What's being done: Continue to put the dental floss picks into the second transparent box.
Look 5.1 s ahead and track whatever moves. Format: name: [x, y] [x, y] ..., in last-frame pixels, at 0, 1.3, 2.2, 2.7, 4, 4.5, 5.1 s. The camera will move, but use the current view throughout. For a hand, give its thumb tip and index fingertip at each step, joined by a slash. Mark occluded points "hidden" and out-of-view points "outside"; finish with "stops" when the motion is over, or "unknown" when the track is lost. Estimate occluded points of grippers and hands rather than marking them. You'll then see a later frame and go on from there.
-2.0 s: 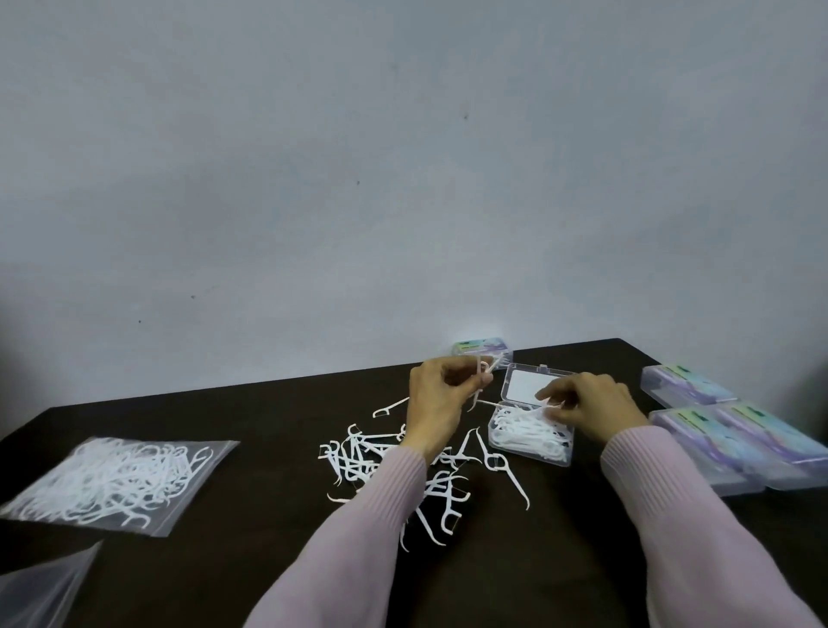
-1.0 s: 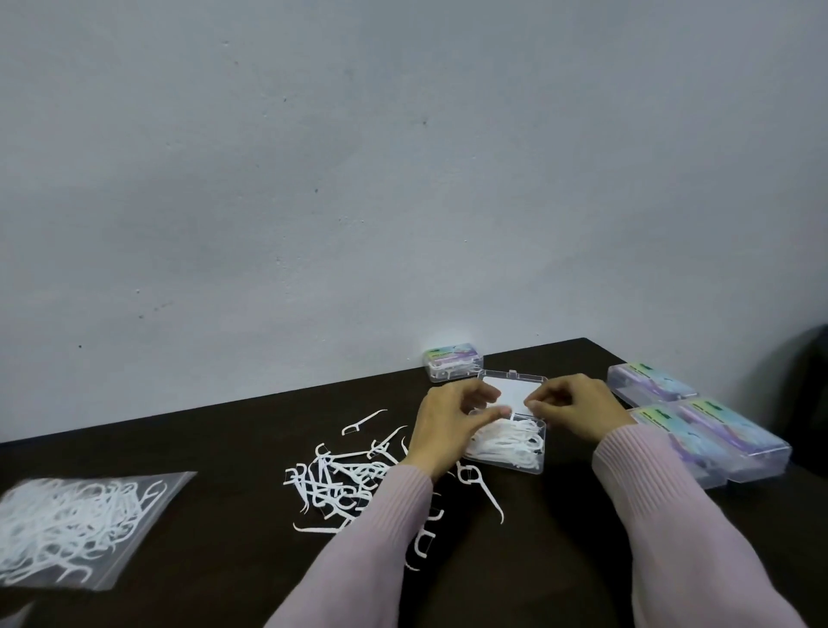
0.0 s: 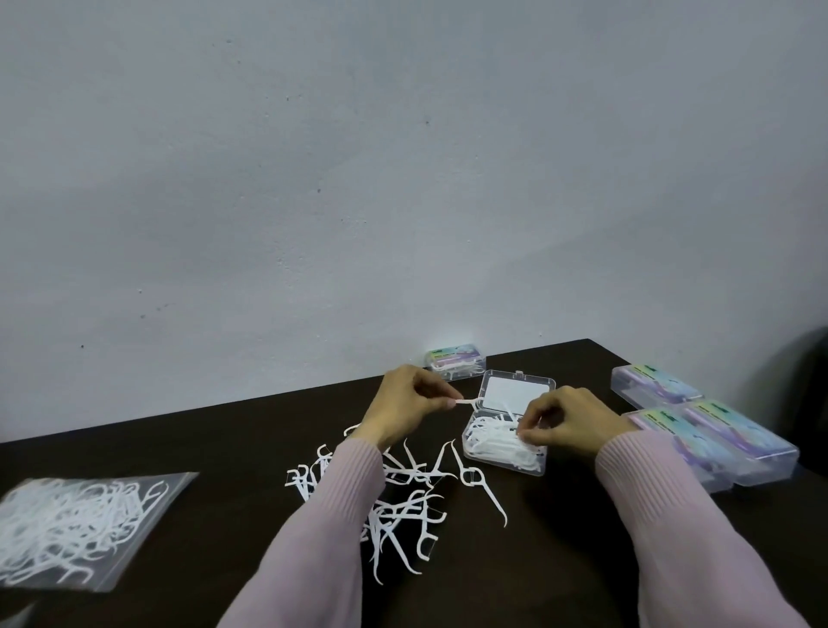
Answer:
clear plastic floss box with hinged lid: [510, 427] [510, 427] [522, 428] [514, 422] [492, 414] [485, 416] [480, 418]
few white floss picks: [471, 403] [494, 427] [518, 437] hidden hidden hidden hidden
left hand: [457, 401]/[463, 395] [467, 425]/[475, 402] [492, 413]/[496, 399] [515, 433]/[512, 403] [384, 481]/[403, 454] [350, 471]/[398, 441] [359, 466]/[373, 453]
right hand: [515, 436]/[516, 432] [516, 420]/[503, 416] [542, 397]/[544, 390] [542, 395]/[542, 369] [500, 403]/[510, 360] [495, 408]/[505, 375] [490, 413]/[497, 380]

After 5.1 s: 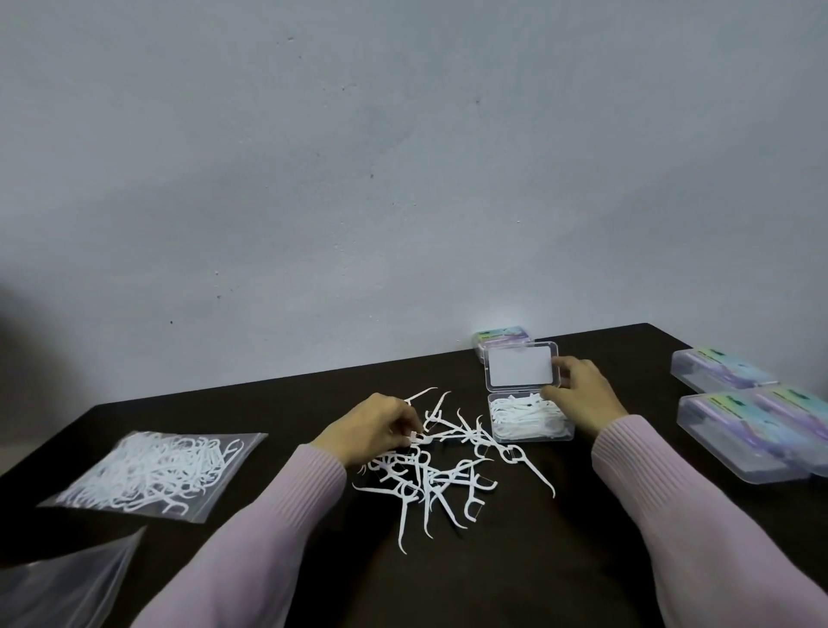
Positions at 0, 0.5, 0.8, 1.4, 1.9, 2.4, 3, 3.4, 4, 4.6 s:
clear plastic floss box with hinged lid: [528, 395] [523, 397] [521, 398] [520, 400] [519, 400] [518, 401] [527, 402] [521, 403] [519, 403] [521, 416]
white floss pick: [414, 439] [415, 441] [415, 440] [403, 425] [395, 430] [489, 381] [526, 398] [525, 405] [520, 410] hidden
left hand: [409, 435]/[422, 424] [415, 446]/[412, 438] [414, 441]/[413, 435] [403, 428]/[406, 419] [399, 431]/[396, 430] [496, 388]/[492, 387] [533, 405]/[520, 381] [517, 393]/[517, 387] [517, 435]/[480, 377] [518, 430]/[500, 389]
right hand: [538, 391]/[546, 359] [537, 393]/[543, 361] [533, 394]/[538, 360] [533, 405]/[539, 361] [531, 401]/[537, 360] [535, 369]/[537, 356] [548, 340]/[537, 352] [558, 388]/[543, 379] [548, 396]/[542, 392] [534, 394]/[531, 387]

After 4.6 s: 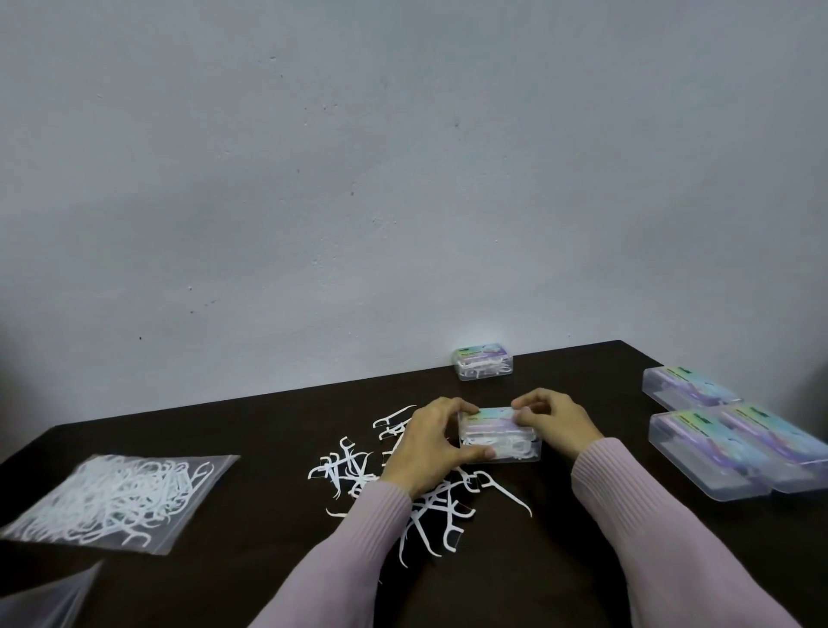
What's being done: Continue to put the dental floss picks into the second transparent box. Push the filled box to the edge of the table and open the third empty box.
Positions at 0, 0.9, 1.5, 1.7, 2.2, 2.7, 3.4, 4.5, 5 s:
clear plastic floss box with hinged lid: [499, 434] [496, 432] [499, 393] [494, 383] [492, 378] stops
clear plastic floss box with hinged lid: [708, 453] [708, 453] [708, 453] [708, 453] [708, 453] [708, 453] [627, 435] [540, 399] [536, 399]
left hand: [496, 448]/[478, 406] [472, 407]/[466, 385] [390, 372]/[401, 360] [391, 375]/[401, 363] [398, 380]/[409, 369] [507, 407]/[519, 395] [597, 422]/[599, 389] [513, 427]/[515, 403] [517, 419]/[513, 406]
right hand: [512, 412]/[509, 404] [493, 412]/[486, 401] [481, 402]/[478, 377] [486, 399]/[478, 366] [484, 399]/[479, 354] [581, 427]/[574, 392] [618, 458]/[603, 408] [527, 415]/[545, 361] [519, 421]/[538, 357]

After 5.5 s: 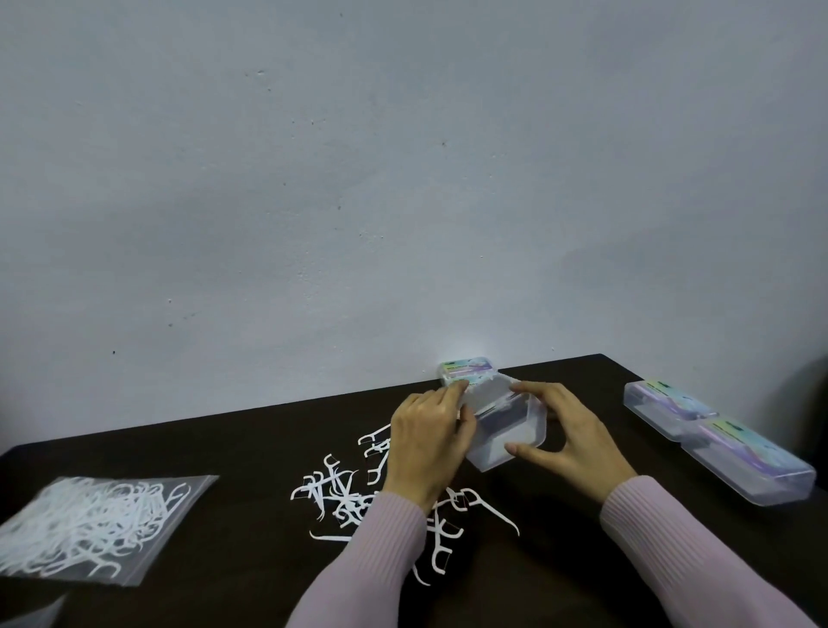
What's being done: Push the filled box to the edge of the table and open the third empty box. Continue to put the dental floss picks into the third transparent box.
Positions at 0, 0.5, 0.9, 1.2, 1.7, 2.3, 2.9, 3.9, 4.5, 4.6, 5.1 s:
clear plastic floss box with hinged lid: [502, 423] [513, 430] stops
bunch of white floss picks: [340, 499] [340, 499] [340, 499] [340, 499] [340, 499] [362, 530] [347, 536] [365, 498] [409, 438] [427, 424] [464, 386]
small bunch of white floss picks: hidden hidden hidden [430, 505] [430, 505] [411, 527] [400, 518] [448, 476] [499, 400] [503, 390] [506, 412]
left hand: [468, 418]/[466, 393] [440, 405]/[445, 372] [431, 423]/[438, 390] [384, 456]/[391, 434] [317, 477]/[324, 458] [355, 537]/[363, 479] [321, 510]/[379, 478] [359, 487]/[366, 469] [402, 439]/[405, 426] [416, 430]/[418, 418] [451, 399]/[451, 392]
right hand: [499, 442]/[510, 387] [522, 478]/[537, 403] [523, 469]/[531, 432] [498, 512]/[491, 491] [458, 469]/[452, 467] [374, 564]/[403, 478] [404, 504]/[399, 492] [433, 475]/[434, 447] [489, 390]/[495, 372] [500, 382]/[505, 366] [501, 421]/[496, 406]

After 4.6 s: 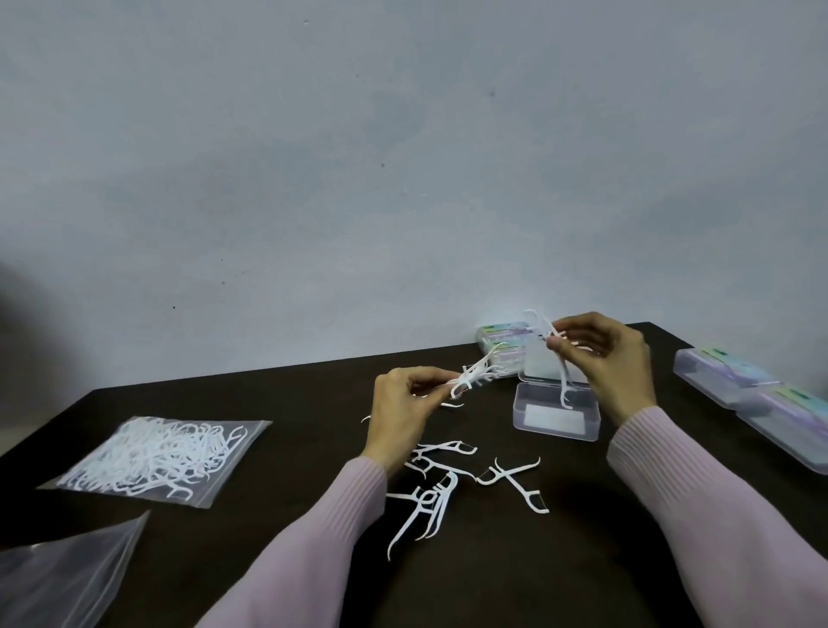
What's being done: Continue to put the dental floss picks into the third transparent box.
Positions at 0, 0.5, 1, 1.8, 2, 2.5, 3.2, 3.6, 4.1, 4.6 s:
bunch of white floss picks: [480, 370] [512, 341] [549, 347] [573, 394] [571, 396] [562, 408] [555, 410] [561, 414] stops
small bunch of white floss picks: [552, 346] [553, 369] [565, 417] [565, 417] [565, 417] hidden hidden hidden hidden hidden
left hand: [462, 384]/[464, 372] [496, 356]/[496, 350] [532, 361]/[533, 350] [557, 390]/[560, 378] [556, 400]/[561, 379] [536, 398]/[540, 378] [541, 395]/[550, 373] [539, 396]/[546, 396] [546, 402]/[547, 389] [521, 393]/[532, 383]
right hand: [548, 340]/[554, 324] [545, 380]/[541, 365] [553, 406]/[545, 375] [596, 389]/[600, 377] [594, 394]/[595, 386] [577, 405]/[586, 405] [563, 408]/[564, 406] [570, 404]/[574, 404] [553, 404]/[574, 408] [549, 386]/[559, 394]

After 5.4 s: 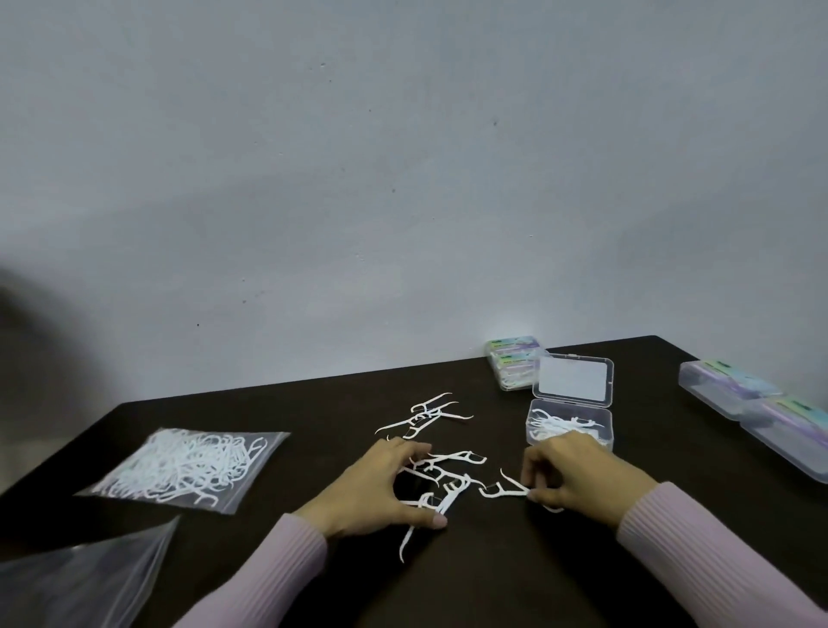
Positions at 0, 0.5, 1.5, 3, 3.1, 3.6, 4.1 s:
small bunch of white floss picks: [441, 486] [441, 481] [437, 479] [450, 478] [454, 477] [464, 463] [491, 393]
left hand: [449, 516]/[439, 438] [401, 506]/[403, 449] [371, 441]/[384, 437] [438, 476]/[442, 467] [435, 476]/[442, 466] [446, 468]/[441, 460] [460, 410]/[457, 404]
right hand: [519, 489]/[518, 484] [492, 499]/[490, 466] [452, 403]/[426, 393] [470, 467]/[460, 460] [469, 468]/[460, 462] [485, 459]/[483, 446] [549, 400]/[547, 383]

